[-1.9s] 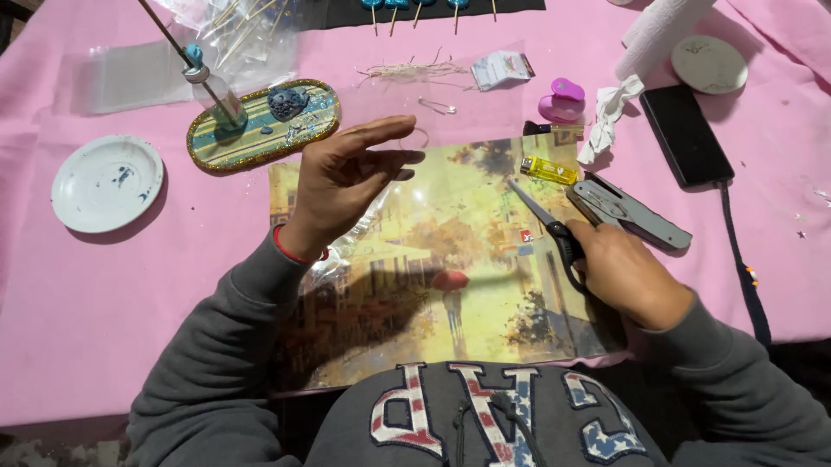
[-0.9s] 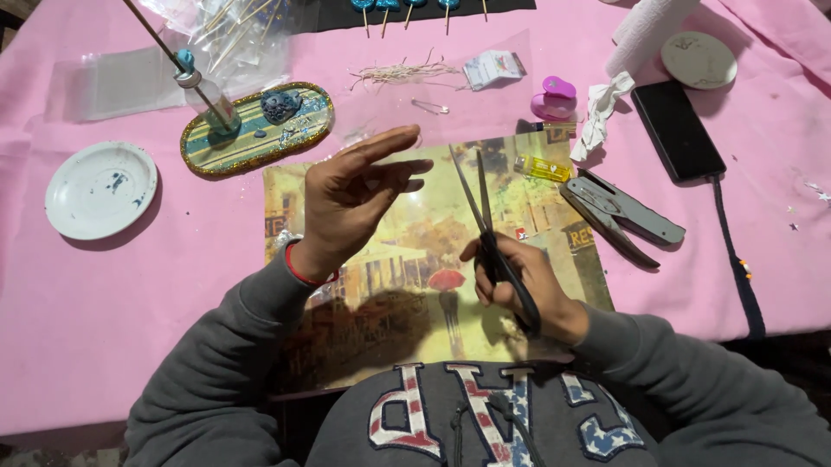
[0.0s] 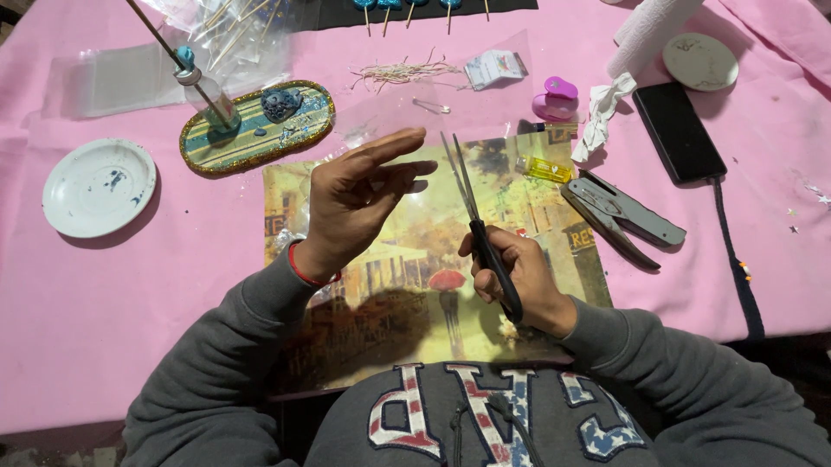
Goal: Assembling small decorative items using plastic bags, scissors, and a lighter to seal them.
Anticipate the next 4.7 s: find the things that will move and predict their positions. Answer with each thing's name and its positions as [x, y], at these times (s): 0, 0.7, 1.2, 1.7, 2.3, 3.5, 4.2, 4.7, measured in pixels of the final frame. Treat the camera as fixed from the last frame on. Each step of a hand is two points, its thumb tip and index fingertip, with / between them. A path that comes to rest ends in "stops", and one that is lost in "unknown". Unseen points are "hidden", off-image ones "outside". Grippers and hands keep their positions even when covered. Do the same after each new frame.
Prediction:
black-handled scissors: [478, 228] [481, 227] [486, 226] [490, 222] [494, 219] [504, 219] [506, 215] [507, 212]
clear plastic bag: [435, 104] [423, 136] [424, 161] [443, 180] [452, 192] [454, 211] [454, 221] [453, 225]
left hand: [414, 172]/[418, 137] [420, 180]/[426, 143] [429, 191]/[438, 152] [435, 198]/[449, 162] [441, 211]/[456, 172] [446, 220]/[462, 188] stops
right hand: [477, 278]/[464, 254] [474, 266]/[469, 256] [476, 268]/[470, 256] [479, 266]/[475, 256] [485, 263]/[484, 260] [487, 260]/[480, 249] [497, 256]/[483, 246] [493, 256]/[483, 247]

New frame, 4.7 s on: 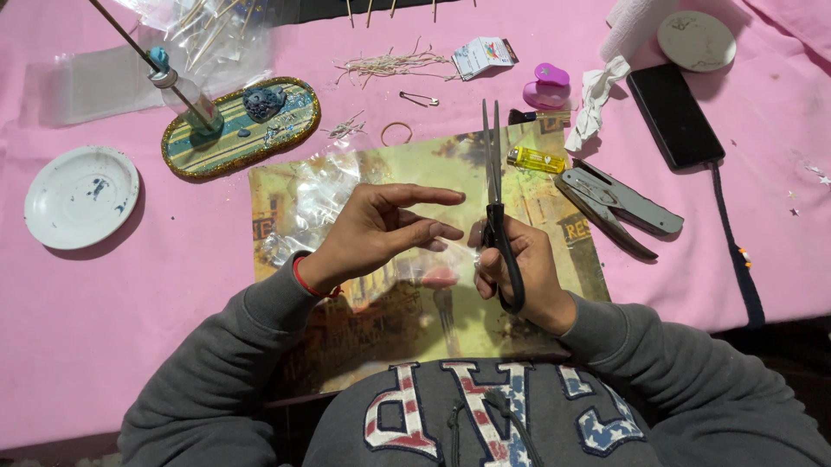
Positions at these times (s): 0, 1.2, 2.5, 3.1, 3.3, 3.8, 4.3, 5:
black-handled scissors: [496, 213] [518, 265] [519, 268] [519, 268] [519, 268] [519, 268] [524, 271] [562, 279]
clear plastic bag: [444, 227] [425, 209] [435, 227] [441, 218] [437, 214] [443, 211] [437, 207] [437, 186]
left hand: [436, 226]/[451, 195] [416, 215]/[429, 162] [424, 200]/[432, 207] [432, 213]/[415, 186] [420, 193]/[414, 187] [429, 221]/[423, 205] [405, 196]/[410, 192] [390, 174]/[410, 179]
right hand: [485, 256]/[476, 247] [549, 270]/[534, 218] [458, 213]/[435, 149] [459, 199]/[461, 176] [459, 194]/[457, 179] [458, 193]/[457, 181] [562, 297]/[563, 253] [632, 314]/[631, 301]

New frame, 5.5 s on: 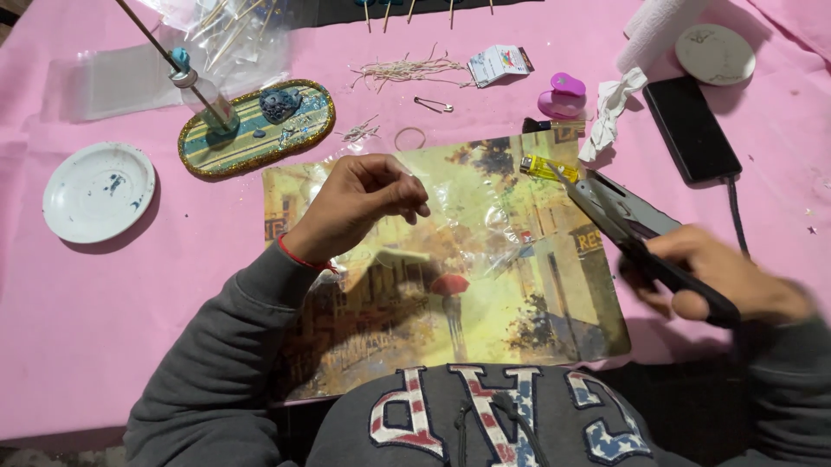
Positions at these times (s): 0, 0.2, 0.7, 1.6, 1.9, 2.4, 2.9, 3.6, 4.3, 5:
black-handled scissors: [632, 249] [581, 226] [522, 123] [533, 231] [508, 215] [511, 189] [512, 185] [517, 179] [525, 172] [493, 198]
clear plastic bag: [454, 201] [456, 205] [446, 216] [395, 170] [409, 188] [438, 214] [439, 210] [436, 205] [433, 215] [377, 197]
left hand: [413, 189]/[415, 194] [405, 183]/[420, 194] [430, 205]/[437, 212] [382, 172]/[400, 187] [409, 199]/[420, 208] [422, 215]/[425, 189] [417, 209]/[394, 150] [413, 211]/[415, 173] [415, 221]/[418, 203] [387, 252]/[398, 146]
right hand: [681, 305]/[664, 301] [644, 287]/[590, 268] [462, 197]/[487, 187] [630, 211]/[546, 270] [602, 196]/[521, 277] [609, 186]/[513, 259] [608, 188]/[511, 253] [618, 184]/[517, 245] [626, 186]/[538, 238] [549, 230]/[545, 249]

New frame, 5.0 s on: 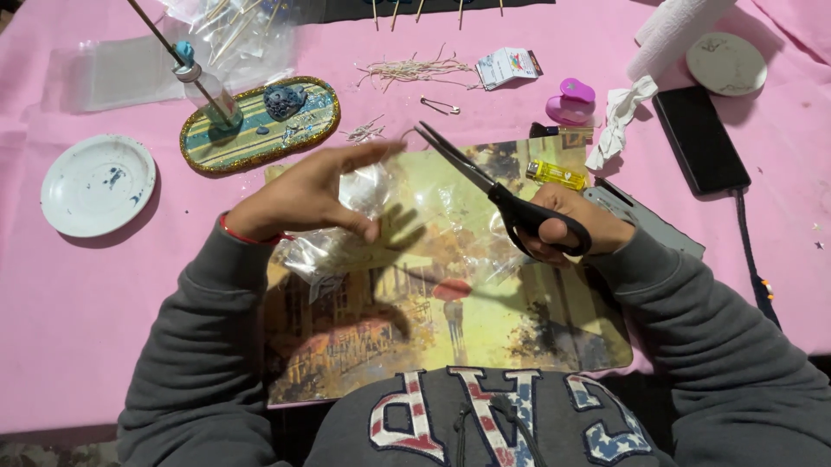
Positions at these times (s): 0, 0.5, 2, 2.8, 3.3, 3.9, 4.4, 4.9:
black-handled scissors: [501, 197] [493, 210] [533, 230] stops
yellow lighter: [557, 174] [557, 174] hidden [544, 170] [543, 151] [529, 184] [524, 177] [503, 204]
clear plastic bag: [383, 195] [435, 221] [451, 215] [436, 207] [437, 220] [465, 230] [451, 218] [440, 192]
left hand: [393, 250]/[404, 144] [429, 199]/[431, 194] [442, 198]/[442, 195] [428, 209]/[446, 161] [434, 231]/[450, 154] [461, 239]/[482, 176] [449, 221]/[455, 135] [442, 202]/[432, 112]
right hand: [555, 231]/[550, 250] [548, 240]/[539, 265] [494, 228]/[489, 172] [520, 157]/[521, 141] [526, 180]/[521, 162] [482, 197]/[510, 182] [502, 157]/[501, 184] [464, 227]/[484, 210]

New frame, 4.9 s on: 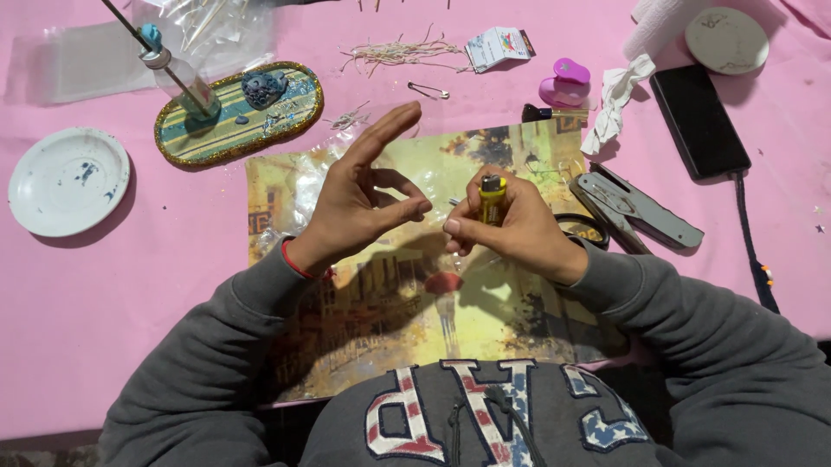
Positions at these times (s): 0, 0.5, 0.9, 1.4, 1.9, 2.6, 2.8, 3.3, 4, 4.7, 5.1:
yellow lighter: [492, 200] [488, 193] [505, 210] [504, 192] [503, 202] [489, 254] [493, 231] [514, 184] [515, 181] [508, 199] [504, 204]
clear plastic bag: [428, 188] [414, 174] [432, 199] [422, 184] [421, 187] [433, 196] [441, 207] [460, 220] stops
left hand: [430, 198]/[418, 107] [426, 208]/[413, 107] [439, 214]/[432, 125] [431, 202]/[415, 105] [425, 213]/[415, 114] [431, 229]/[432, 130] [438, 241]/[443, 140] [448, 257]/[459, 157] [447, 259]/[460, 160] [445, 258]/[460, 157] [442, 255]/[457, 153]
right hand: [453, 224]/[473, 206] [488, 165]/[457, 169] [451, 228]/[496, 230] [472, 201]/[489, 214] [503, 177]/[493, 166] [484, 238]/[473, 227] [490, 209]/[482, 198] [517, 161]/[507, 145] [522, 159]/[514, 143] [513, 178]/[504, 165] [507, 180]/[496, 166]

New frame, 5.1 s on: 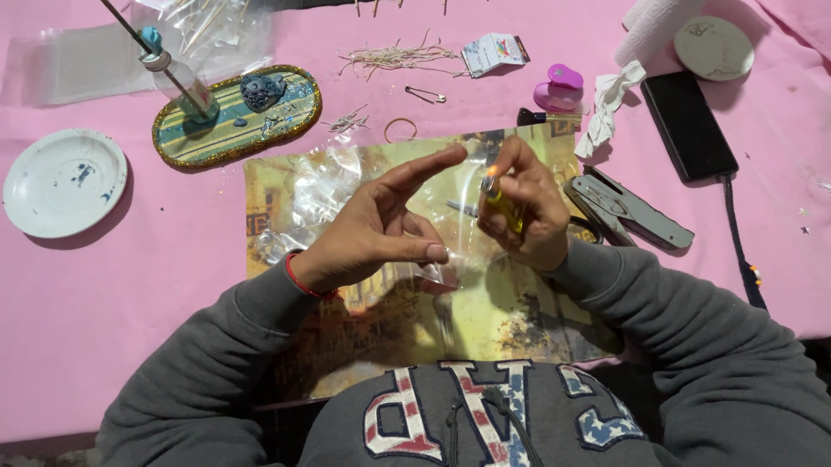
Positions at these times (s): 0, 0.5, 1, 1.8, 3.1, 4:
yellow lighter: [503, 204] [483, 271] [494, 214] [465, 275] [502, 171] [524, 179]
clear plastic bag: [454, 218] [432, 194] [439, 203] [432, 194] [444, 200] [446, 225]
left hand: [441, 254]/[456, 152] [430, 231]/[438, 133] [435, 236]/[444, 141] [429, 230]/[435, 133] [441, 220]/[446, 136] [420, 189]/[435, 176]
right hand: [506, 179]/[495, 165] [478, 246]/[471, 241] [495, 190]/[486, 177] [479, 262]/[470, 257] [454, 199]/[496, 183] [462, 182]/[509, 181]

